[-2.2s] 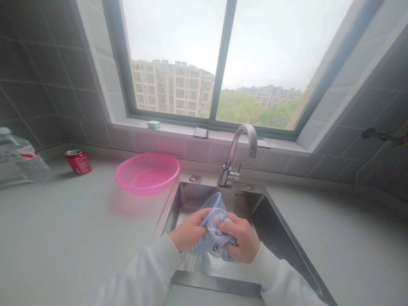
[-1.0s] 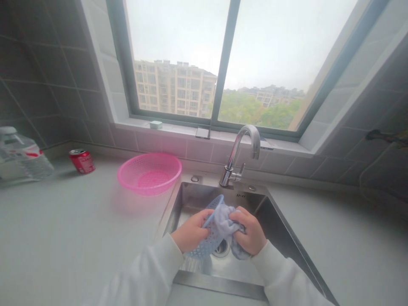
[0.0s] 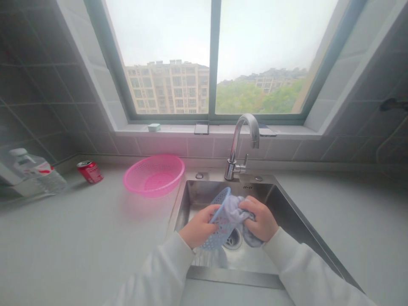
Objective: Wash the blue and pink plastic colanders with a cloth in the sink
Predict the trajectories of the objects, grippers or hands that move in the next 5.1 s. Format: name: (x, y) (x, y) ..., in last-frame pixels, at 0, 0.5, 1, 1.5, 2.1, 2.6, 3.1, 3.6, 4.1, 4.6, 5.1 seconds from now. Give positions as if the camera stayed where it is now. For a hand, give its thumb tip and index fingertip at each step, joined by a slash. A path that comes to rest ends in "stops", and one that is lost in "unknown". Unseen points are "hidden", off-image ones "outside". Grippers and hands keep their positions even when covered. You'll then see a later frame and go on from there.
blue plastic colander: (217, 221) (219, 220) (219, 219) (220, 215) (225, 227) (215, 229) (216, 227) (217, 226) (215, 227) (218, 220) (215, 226)
light purple cloth: (241, 216) (238, 216) (236, 217) (230, 223) (258, 207) (228, 222) stops
left hand: (223, 231)/(228, 210) (228, 231)/(229, 210) (227, 230)/(228, 211) (227, 230)/(227, 210) (221, 229)/(224, 212) (220, 213)/(219, 215) (221, 213)/(220, 216) (220, 213)/(219, 219) stops
right hand: (244, 216)/(237, 212) (242, 217)/(236, 214) (240, 218)/(233, 214) (235, 229)/(228, 226) (261, 198)/(257, 193) (235, 228)/(228, 224) (237, 228)/(230, 224) (234, 229)/(227, 226) (232, 232)/(226, 229) (236, 227)/(229, 223) (234, 228)/(228, 224)

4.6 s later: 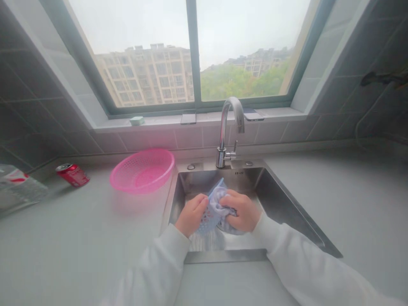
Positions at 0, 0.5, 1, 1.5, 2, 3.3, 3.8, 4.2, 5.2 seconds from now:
blue plastic colander: (210, 209) (209, 214) (218, 207) (208, 215) (208, 214) (213, 206) (213, 207) (211, 209) (205, 216)
light purple cloth: (224, 208) (221, 208) (243, 197) (222, 207) (222, 207) (236, 195) (234, 196) (227, 202) (219, 205)
left hand: (211, 199)/(210, 207) (211, 201)/(211, 207) (210, 203)/(210, 209) (209, 202)/(209, 208) (208, 203)/(208, 208) (208, 198)/(206, 207) (209, 202)/(207, 210) (211, 204)/(208, 212) (200, 191)/(197, 206)
right hand: (229, 213)/(222, 210) (227, 214)/(221, 211) (239, 189)/(235, 185) (228, 211)/(222, 208) (228, 213)/(221, 209) (238, 194)/(233, 190) (235, 196)/(230, 192) (229, 206)/(224, 203) (226, 212)/(220, 208)

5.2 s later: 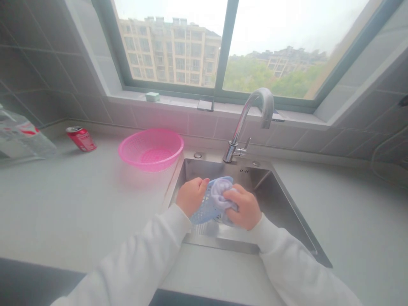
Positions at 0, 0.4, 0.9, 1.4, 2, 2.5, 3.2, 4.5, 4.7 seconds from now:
blue plastic colander: (208, 202) (211, 200) (220, 194) (216, 204) (216, 197) (215, 198) (224, 196) (212, 203) (219, 196)
light purple cloth: (223, 196) (229, 192) (254, 190) (233, 192) (229, 194) (228, 196) (251, 190) (226, 199) (241, 189)
left hand: (207, 178)/(201, 192) (209, 180)/(205, 193) (204, 172)/(196, 186) (214, 191)/(215, 192) (215, 195)/(216, 195) (215, 195)/(215, 195) (216, 194)/(215, 194) (216, 199)/(209, 196) (216, 199)/(210, 195)
right hand: (229, 203)/(224, 199) (232, 198)/(226, 192) (258, 182)/(254, 177) (238, 198)/(231, 193) (234, 197)/(228, 193) (232, 199)/(227, 195) (252, 182)/(248, 177) (229, 204)/(222, 200) (241, 185)/(237, 182)

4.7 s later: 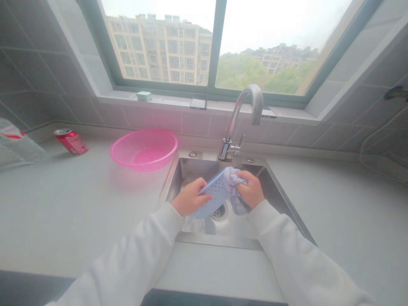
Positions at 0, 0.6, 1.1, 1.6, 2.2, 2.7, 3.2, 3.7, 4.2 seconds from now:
blue plastic colander: (213, 195) (216, 198) (207, 203) (210, 197) (213, 195) (209, 200) (212, 199) (215, 202) (211, 201)
light purple cloth: (235, 186) (247, 188) (225, 196) (229, 190) (248, 186) (228, 189) (231, 189) (246, 188) (245, 188)
left hand: (211, 197)/(205, 194) (213, 195)/(210, 192) (210, 193)/(204, 193) (209, 192)/(202, 193) (210, 205)/(212, 190) (210, 200)/(207, 196) (212, 200)/(207, 198) (210, 183)/(215, 186) (206, 182)/(204, 185)
right hand: (235, 183)/(232, 180) (247, 180)/(244, 176) (229, 197)/(223, 193) (230, 190)/(226, 187) (252, 177)/(249, 174) (230, 188)/(226, 185) (232, 189)/(226, 185) (246, 181)/(243, 178) (247, 180)/(244, 177)

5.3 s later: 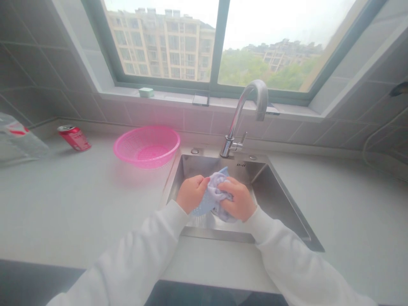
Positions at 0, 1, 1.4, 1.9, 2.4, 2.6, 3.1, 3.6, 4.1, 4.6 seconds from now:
blue plastic colander: (206, 199) (213, 185) (216, 193) (216, 195) (219, 191) (217, 196) (207, 203) (207, 201) (217, 190) (208, 203)
light purple cloth: (219, 191) (235, 183) (241, 182) (240, 184) (247, 187) (245, 186) (218, 193) (218, 194) (246, 182) (224, 191)
left hand: (208, 178)/(202, 190) (211, 185)/(212, 184) (211, 181)/(206, 190) (211, 181)/(205, 190) (213, 179)/(208, 187) (217, 185)/(216, 184) (212, 179)/(204, 190) (211, 178)/(202, 189) (213, 178)/(213, 179) (217, 188)/(218, 184)
right hand: (222, 197)/(216, 193) (237, 187)/(231, 182) (239, 179)/(235, 176) (238, 182)/(234, 179) (247, 177)/(243, 175) (247, 178)/(243, 175) (224, 198)/(220, 197) (223, 201)/(218, 201) (247, 176)/(244, 172) (228, 195)/(223, 192)

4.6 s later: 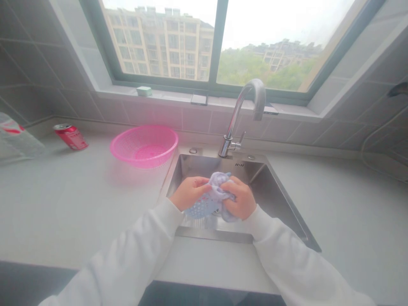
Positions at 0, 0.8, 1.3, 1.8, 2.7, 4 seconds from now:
blue plastic colander: (205, 202) (219, 190) (213, 197) (213, 198) (214, 192) (223, 190)
light purple cloth: (222, 190) (246, 185) (237, 182) (237, 182) (240, 179) (250, 180)
left hand: (214, 187)/(215, 184) (214, 186)/(215, 180) (209, 205)/(213, 193) (206, 210)/(214, 197) (208, 202)/(209, 188) (217, 202)/(220, 190)
right hand: (226, 194)/(220, 192) (248, 176)/(244, 173) (237, 183)/(234, 182) (237, 185)/(235, 184) (244, 178)/(240, 174) (251, 174)/(248, 170)

